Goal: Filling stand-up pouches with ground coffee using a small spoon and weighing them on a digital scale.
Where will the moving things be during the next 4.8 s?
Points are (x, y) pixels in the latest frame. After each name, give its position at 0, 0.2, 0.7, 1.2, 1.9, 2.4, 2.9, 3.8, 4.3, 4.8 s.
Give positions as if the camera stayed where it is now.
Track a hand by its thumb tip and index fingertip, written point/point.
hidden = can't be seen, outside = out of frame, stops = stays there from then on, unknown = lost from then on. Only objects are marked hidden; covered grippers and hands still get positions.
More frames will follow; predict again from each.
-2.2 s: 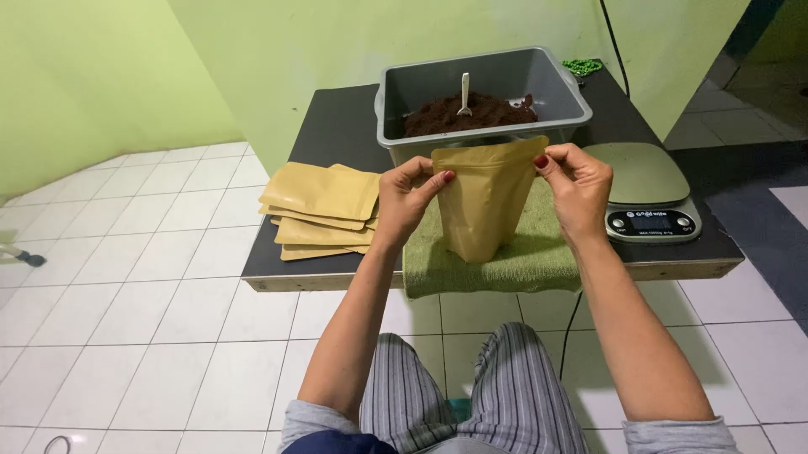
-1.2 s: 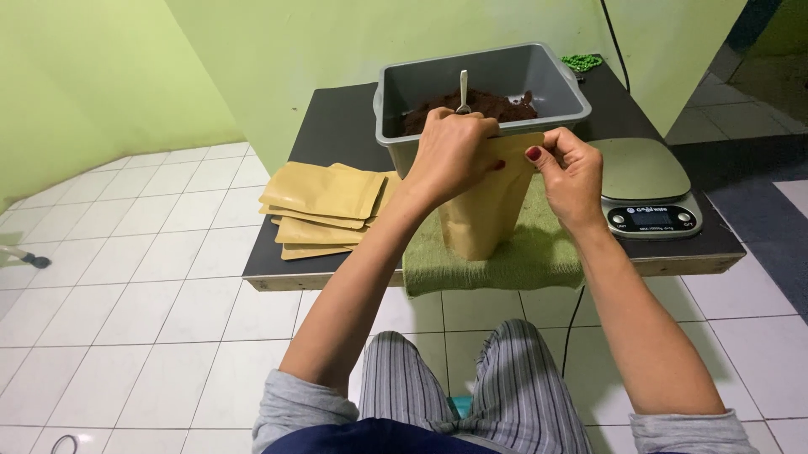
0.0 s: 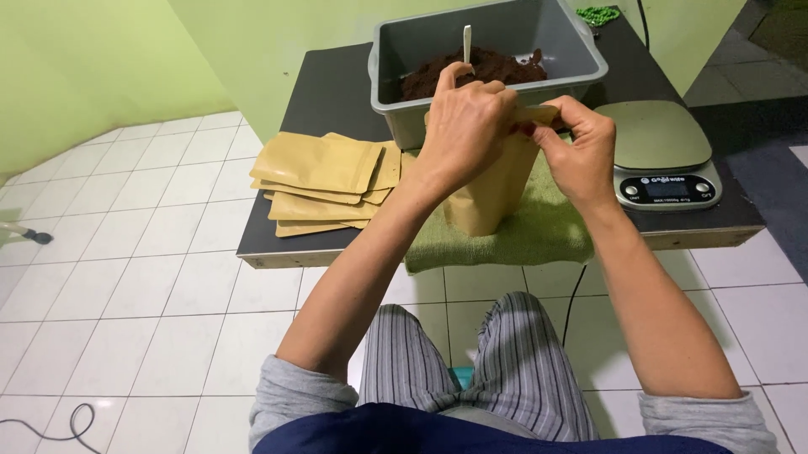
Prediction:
filled kraft stand-up pouch: (490, 177) (487, 178) (487, 176) (482, 172) (469, 165) (460, 167) (467, 169) (485, 164) (484, 146) (474, 157)
left hand: (513, 120)/(501, 119) (508, 117)/(497, 119) (482, 129)/(472, 123) (458, 129)/(452, 129) (414, 130)/(415, 131) (431, 132)/(426, 117) (434, 116)/(431, 119) (448, 213)/(445, 192) (443, 189)/(443, 188) (442, 205)/(440, 200)
right hand: (530, 132)/(526, 118) (528, 129)/(526, 124) (523, 130)/(527, 135) (523, 132)/(531, 134) (525, 127)/(527, 120) (488, 115)/(485, 86) (483, 106)/(482, 110) (506, 198)/(503, 179) (517, 183)/(510, 185) (510, 188)/(506, 191)

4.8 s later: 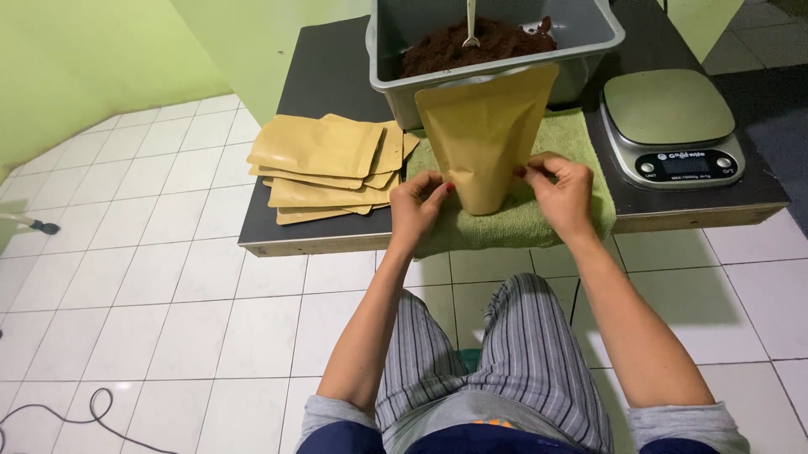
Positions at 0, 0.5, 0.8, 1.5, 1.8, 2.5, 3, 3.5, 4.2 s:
filled kraft stand-up pouch: (484, 136) (487, 136) (496, 130) (497, 141) (500, 141) (501, 137) (505, 135) (505, 140) (496, 149)
left hand: (451, 187)/(449, 183) (452, 182)/(450, 178) (450, 169)/(448, 165) (455, 154)/(457, 153) (455, 147)/(458, 147) (462, 167)/(461, 167) (461, 165)/(461, 162) (464, 150)/(464, 137) (476, 119)/(471, 115)
right hand: (522, 168)/(518, 170) (514, 168)/(517, 172) (524, 153)/(522, 157) (532, 143)/(530, 152) (544, 131)/(537, 138) (531, 156)/(529, 161) (538, 151)/(536, 162) (557, 144)/(557, 148) (543, 114)/(547, 114)

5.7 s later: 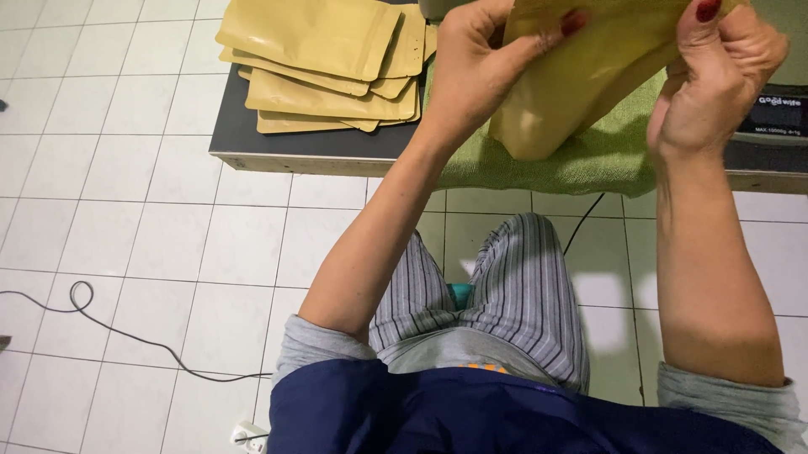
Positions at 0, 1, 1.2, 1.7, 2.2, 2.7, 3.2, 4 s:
filled kraft stand-up pouch: (578, 61) (579, 51) (580, 48) (573, 50) (574, 50) (576, 55) (568, 64) (559, 66)
left hand: (558, 37)/(562, 12) (547, 56)/(550, 39) (547, 80)/(547, 52) (537, 112)/(530, 76) (505, 110)/(508, 103) (504, 113)/(504, 110) (499, 122)/(498, 124) (492, 121)/(491, 124)
right hand: outside/(692, 65) (620, 87)/(598, 101) (602, 91)/(603, 123) (597, 98)/(593, 114) (592, 101)/(592, 108) (595, 104)/(592, 116) (589, 110)/(585, 115) (575, 118)/(576, 121)

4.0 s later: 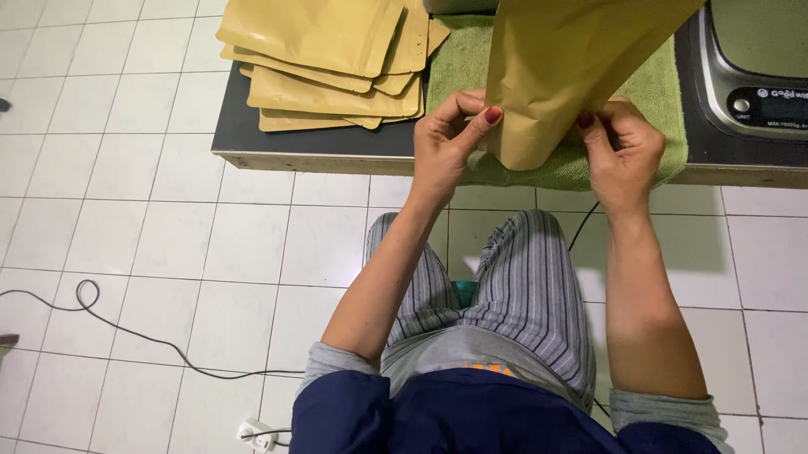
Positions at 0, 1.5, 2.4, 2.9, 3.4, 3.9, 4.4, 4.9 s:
filled kraft stand-up pouch: (562, 63) (522, 33) outside outside outside outside stops
empty kraft stand-up pouch: (309, 29) (309, 29) (309, 29) (309, 29) (309, 29) (324, 23) (327, 28) (372, 69)
left hand: (495, 119)/(494, 121) (448, 111)/(441, 114) outside outside outside (366, 85)/outside (377, 105)/outside (379, 204)/outside
right hand: (578, 116)/(579, 118) (561, 129)/(561, 131) (534, 164)/(531, 146) unknown

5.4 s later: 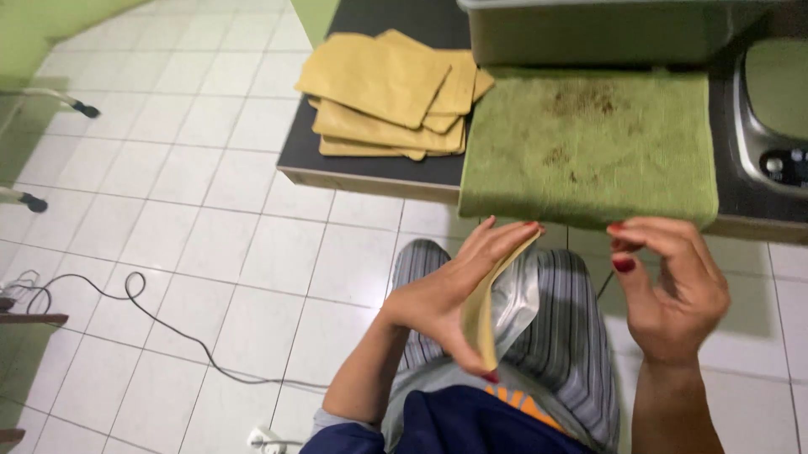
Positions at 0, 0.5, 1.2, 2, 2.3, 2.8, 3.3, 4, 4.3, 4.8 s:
empty kraft stand-up pouch: (497, 300) (502, 296) (464, 293) (451, 305) (450, 305) (467, 292) (481, 275) (483, 269) (493, 279) (502, 291)
left hand: (491, 381)/(533, 230) (540, 360)/(488, 248) (414, 272)/(456, 282) (422, 269)/(456, 287) (423, 270)/(454, 288) (440, 263)/(466, 281) (450, 261)/(473, 271) (449, 257)/(472, 266) (450, 271)/(460, 277) (466, 288)/(472, 295)
right hand: (612, 251)/(621, 234) (512, 306)/(513, 283) (489, 308)/(476, 301) (485, 320)/(481, 307) (500, 314)/(491, 300) (530, 300)/(520, 287) (534, 273)/(531, 263) (517, 262)/(509, 262) (530, 270)/(521, 273) (531, 270)/(521, 278)

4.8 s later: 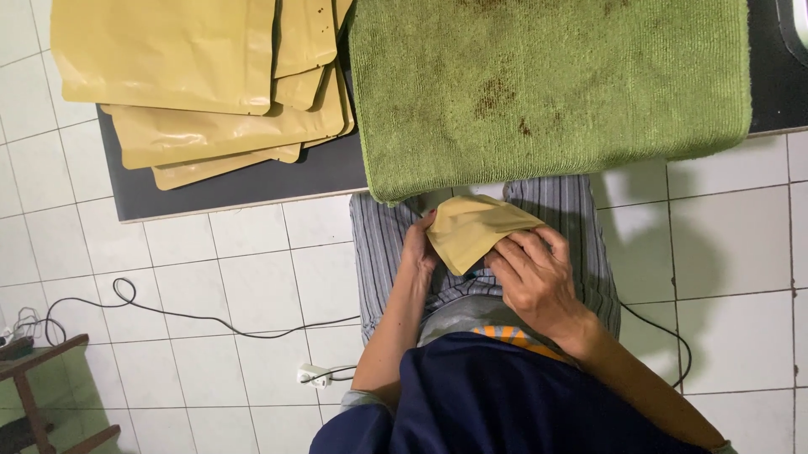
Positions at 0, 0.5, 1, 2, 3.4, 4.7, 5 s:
empty kraft stand-up pouch: (473, 230) (470, 229) (471, 218) (452, 236) (345, 16) (443, 139) (467, 141)
left hand: (436, 208)/(444, 210) (431, 207)/(440, 210) (420, 190)/(451, 194) (477, 230)/(425, 246) (489, 92)/(363, 9) (492, 194)/(313, 79) (503, 194)/(341, 72)
right hand: (500, 249)/(489, 259) (491, 257)/(487, 272) (488, 250)/(482, 262) (481, 279)/(491, 283) unknown

